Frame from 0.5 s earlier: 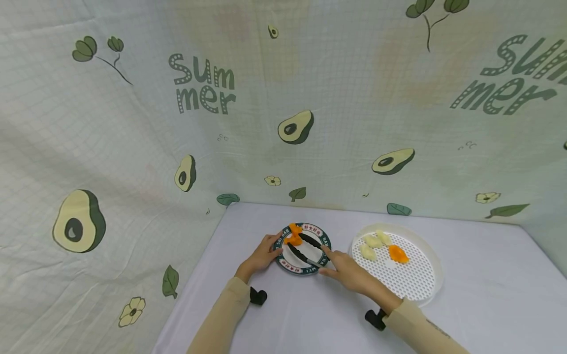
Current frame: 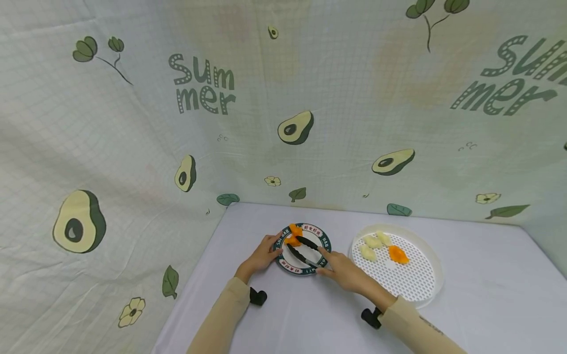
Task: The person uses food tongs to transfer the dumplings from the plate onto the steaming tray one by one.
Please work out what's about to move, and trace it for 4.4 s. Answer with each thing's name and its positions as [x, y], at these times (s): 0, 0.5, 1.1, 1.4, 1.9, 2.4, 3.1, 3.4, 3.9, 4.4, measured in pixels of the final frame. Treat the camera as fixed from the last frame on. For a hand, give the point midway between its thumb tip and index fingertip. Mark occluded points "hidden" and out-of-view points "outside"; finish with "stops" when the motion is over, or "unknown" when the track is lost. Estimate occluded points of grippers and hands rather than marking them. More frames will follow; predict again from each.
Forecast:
black and steel food tongs: [315, 257] [315, 258] [318, 262] [325, 263] [350, 268] [375, 271] [410, 278] [417, 282] stops
orange dumpling: [291, 241] [292, 241] [292, 243] [298, 243] [320, 243] [344, 241] [380, 249] [387, 256] [389, 262] [389, 263]
right hand: [320, 263] [319, 265] [321, 267] [328, 269] [355, 273] [382, 277] [422, 290] [430, 295] stops

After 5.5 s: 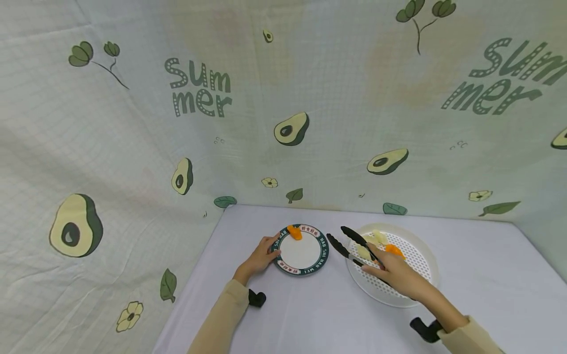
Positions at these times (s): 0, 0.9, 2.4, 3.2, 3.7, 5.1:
black and steel food tongs: [363, 255] [322, 246] [318, 247] [321, 249] [324, 253] [370, 264]
orange dumpling: [295, 232] [295, 232] [296, 232] [299, 232] [300, 236] [340, 238]
right hand: [368, 257] [326, 248] [319, 249] [324, 252] [326, 256] [376, 270]

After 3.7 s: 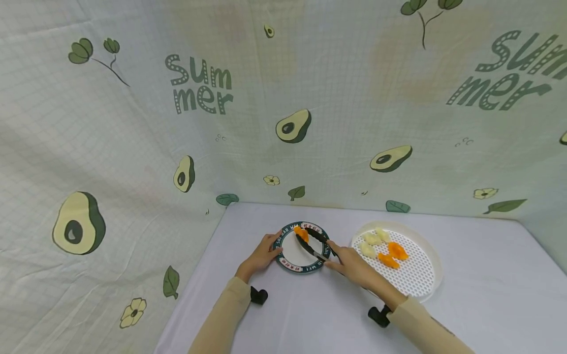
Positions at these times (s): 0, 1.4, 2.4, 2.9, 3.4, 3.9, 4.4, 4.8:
black and steel food tongs: [326, 251] [373, 262] [403, 280] [409, 285] [406, 284] [405, 284] [405, 278] [392, 268]
orange dumpling: [302, 234] [343, 236] [372, 256] [379, 263] [376, 263] stops
right hand: [328, 254] [378, 269] [414, 294] [423, 299] [419, 296] [418, 295] [418, 289] [403, 278]

